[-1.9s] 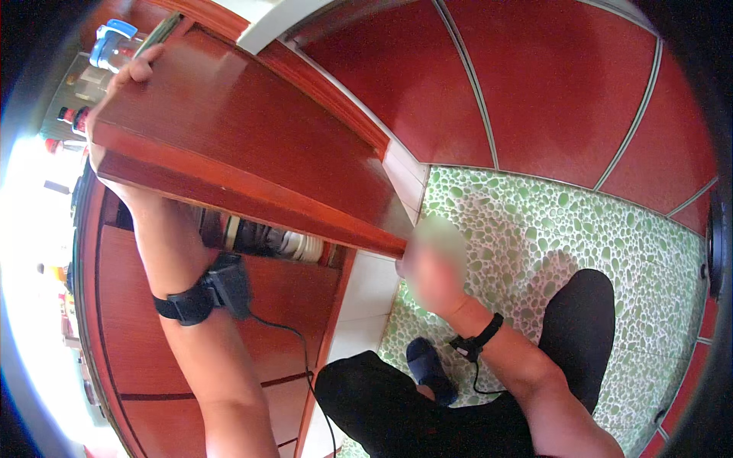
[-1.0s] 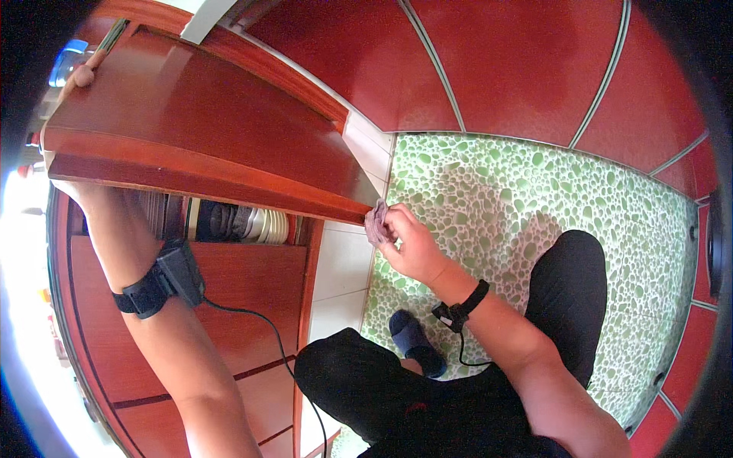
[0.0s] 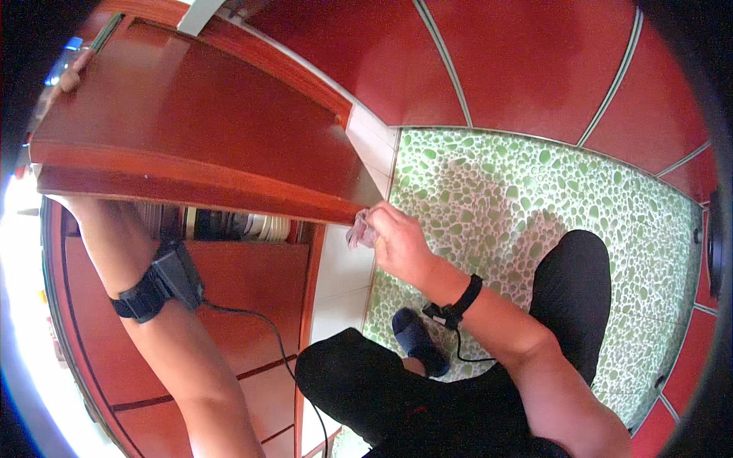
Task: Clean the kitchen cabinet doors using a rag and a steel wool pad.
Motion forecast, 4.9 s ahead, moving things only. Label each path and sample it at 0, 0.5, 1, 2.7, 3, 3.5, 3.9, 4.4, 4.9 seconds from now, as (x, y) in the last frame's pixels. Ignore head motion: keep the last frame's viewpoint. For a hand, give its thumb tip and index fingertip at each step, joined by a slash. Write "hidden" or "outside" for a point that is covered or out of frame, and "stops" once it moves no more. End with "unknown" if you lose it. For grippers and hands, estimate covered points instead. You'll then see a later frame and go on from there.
red-brown wooden cabinet door: (206, 132) (208, 129) (201, 132) (188, 117) (185, 117) (183, 99) (165, 96) (162, 93) (156, 105)
small pinkish-purple rag: (361, 230) (378, 228) (325, 225) (314, 203) (316, 204) (302, 195) (273, 195) (284, 182) (273, 150)
right hand: (382, 226)/(374, 226) (376, 233)/(374, 229) (352, 213)/(341, 214) (320, 196)/(329, 200) (325, 191)/(329, 196) (318, 188)/(311, 192) (281, 179)/(277, 190) (291, 190)/(285, 179) (284, 147)/(278, 131)

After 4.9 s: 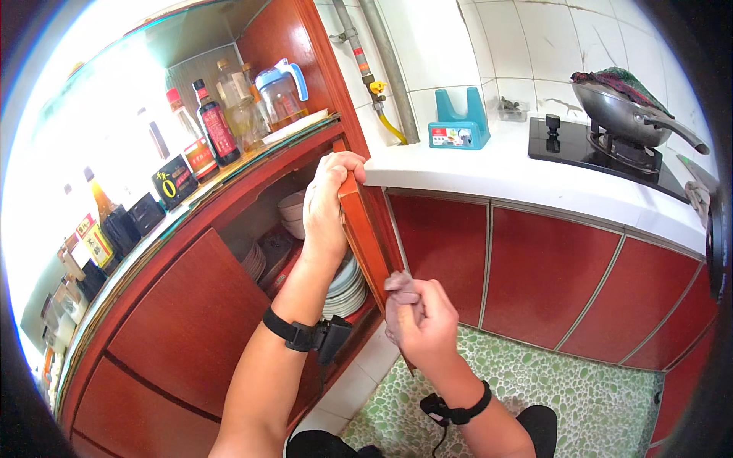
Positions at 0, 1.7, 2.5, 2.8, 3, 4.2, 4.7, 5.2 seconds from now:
red-brown wooden cabinet door: (369, 238) (362, 241) (347, 219) (353, 202) (344, 219) (344, 229) (342, 239) (342, 255)
small pinkish-purple rag: (397, 300) (378, 321) (359, 289) (304, 224) (338, 262) (303, 264) (321, 293) (375, 351)
left hand: (336, 169)/(358, 178) (321, 172)/(342, 178) (317, 175)/(340, 184) (314, 183)/(336, 191) (315, 177)/(336, 185) (287, 179)/(315, 180) (286, 176)/(317, 172) (291, 169)/(323, 167)
right hand: (403, 302)/(406, 293) (382, 333)/(391, 317) (357, 292)/(363, 270) (321, 236)/(322, 214) (338, 271)/(341, 252) (322, 285)/(323, 278) (332, 304)/(336, 290) (375, 353)/(381, 346)

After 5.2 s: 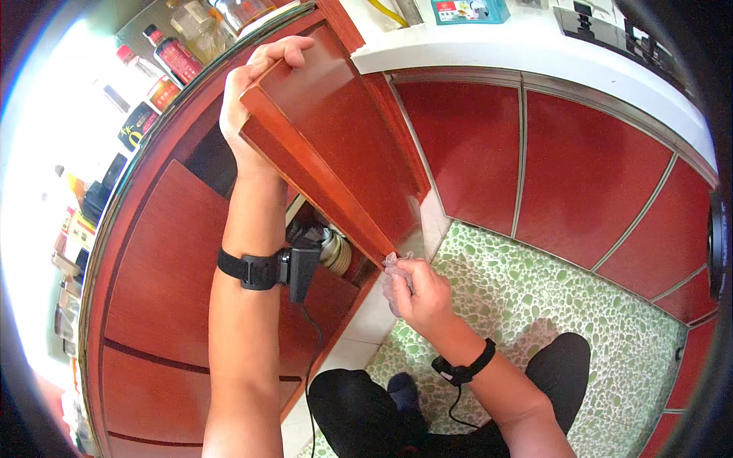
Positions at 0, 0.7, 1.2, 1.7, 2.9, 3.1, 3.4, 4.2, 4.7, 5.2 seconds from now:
red-brown wooden cabinet door: (334, 155) (328, 123) (348, 158) (286, 109) (340, 173) (333, 169) (342, 170) (342, 167) (309, 165) (302, 169)
small pinkish-purple rag: (394, 273) (329, 179) (412, 268) (333, 199) (427, 278) (408, 266) (420, 290) (413, 289) (405, 230) (401, 284)
left hand: (249, 63)/(290, 52) (280, 63)/(322, 38) (240, 47)/(292, 35) (187, 119)/(241, 94) (206, 130)/(236, 114) (209, 135)/(236, 118) (217, 141)/(238, 124) (237, 162)/(245, 143) (199, 173)/(208, 164) (174, 177)/(181, 162)
right hand: (394, 274)/(400, 265) (348, 185)/(357, 176) (418, 273)/(422, 269) (347, 199)/(353, 193) (425, 293)/(430, 281) (405, 288)/(410, 281) (409, 301)/(413, 294) (409, 294)/(413, 286) (410, 223)/(406, 223) (405, 273)/(399, 269)

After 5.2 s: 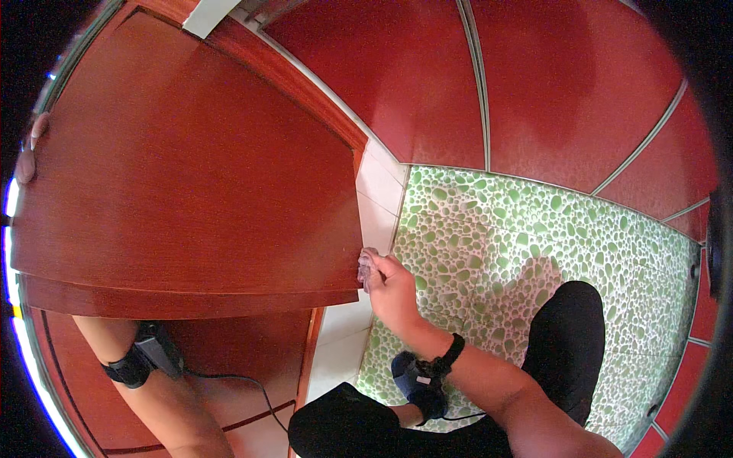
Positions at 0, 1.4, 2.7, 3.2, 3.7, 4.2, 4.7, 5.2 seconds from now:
small pinkish-purple rag: (368, 268) (370, 241) (389, 279) (372, 178) (386, 261) (389, 296) (372, 308) (363, 251)
left hand: (72, 267)/(77, 241) (81, 256)/(89, 233) (86, 236)/(95, 214) (83, 249)/(102, 217) (90, 239)/(97, 214) (93, 233)/(99, 215) (105, 239)/(102, 220) (91, 246)/(97, 212)
right hand: (368, 254)/(360, 250) (372, 223)/(364, 232) (387, 276)/(380, 273) (369, 168)/(363, 168) (385, 260)/(377, 256) (393, 286)/(381, 283) (374, 292)/(361, 291) (365, 280)/(364, 263)

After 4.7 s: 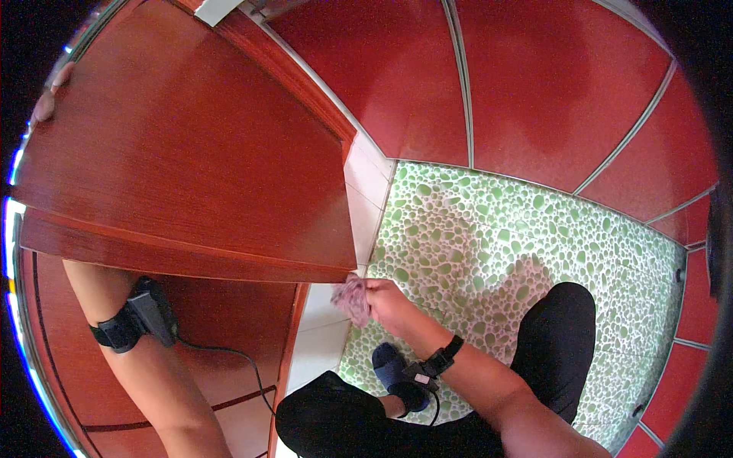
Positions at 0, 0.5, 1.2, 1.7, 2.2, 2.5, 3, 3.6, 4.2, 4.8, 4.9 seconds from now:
red-brown wooden cabinet door: (200, 155) (195, 150) (185, 159) (191, 157) (190, 151) (189, 152) (196, 147) (189, 147) (182, 149) (183, 144) (183, 140)
small pinkish-purple rag: (352, 298) (344, 241) (313, 227) (316, 223) (307, 211) (278, 211) (341, 190) (340, 144) (335, 140) (343, 152) (345, 144)
left hand: (101, 215)/(99, 197) (90, 216)/(99, 185) (83, 223)/(90, 204) (79, 216)/(88, 198) (84, 206)/(95, 181) (93, 212)/(101, 192) (82, 203)/(95, 182) (84, 209)/(100, 186) (91, 212)/(112, 186) (105, 218)/(118, 195) (87, 189)/(102, 165)
right hand: (354, 283)/(341, 282) (344, 268)/(345, 252) (326, 246)/(320, 235) (322, 245)/(309, 229) (311, 238)/(295, 215) (288, 242)/(272, 221) (337, 195)/(324, 179) (324, 146)/(312, 134) (342, 142)/(334, 141) (340, 149)/(336, 154) (341, 141)/(335, 144)

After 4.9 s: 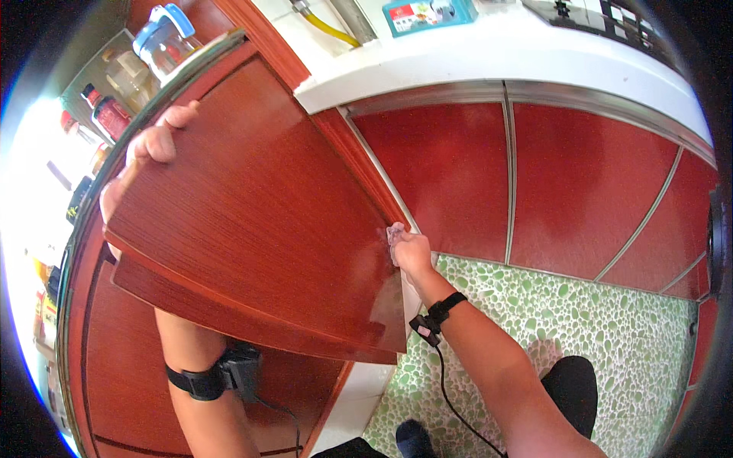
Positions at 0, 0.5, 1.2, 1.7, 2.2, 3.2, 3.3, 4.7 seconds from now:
red-brown wooden cabinet door: (271, 223) (252, 222) (233, 229) (237, 230) (245, 237) (262, 235) (248, 235) (271, 226)
small pinkish-purple rag: (395, 239) (311, 141) (279, 81) (369, 204) (381, 227) (326, 236) (295, 222) (342, 304)
left hand: (168, 237)/(186, 220) (129, 197)/(163, 188) (129, 193)/(158, 185) (136, 191)/(164, 187) (120, 191)/(146, 190) (143, 189)/(157, 195) (134, 187)/(147, 189) (125, 176)/(136, 171)
right hand: (391, 236)/(386, 239) (316, 151)/(316, 155) (288, 93)/(285, 93) (361, 189)/(354, 192) (371, 228)/(366, 221) (321, 246)/(320, 233) (306, 241)/(304, 227) (334, 332)/(327, 320)

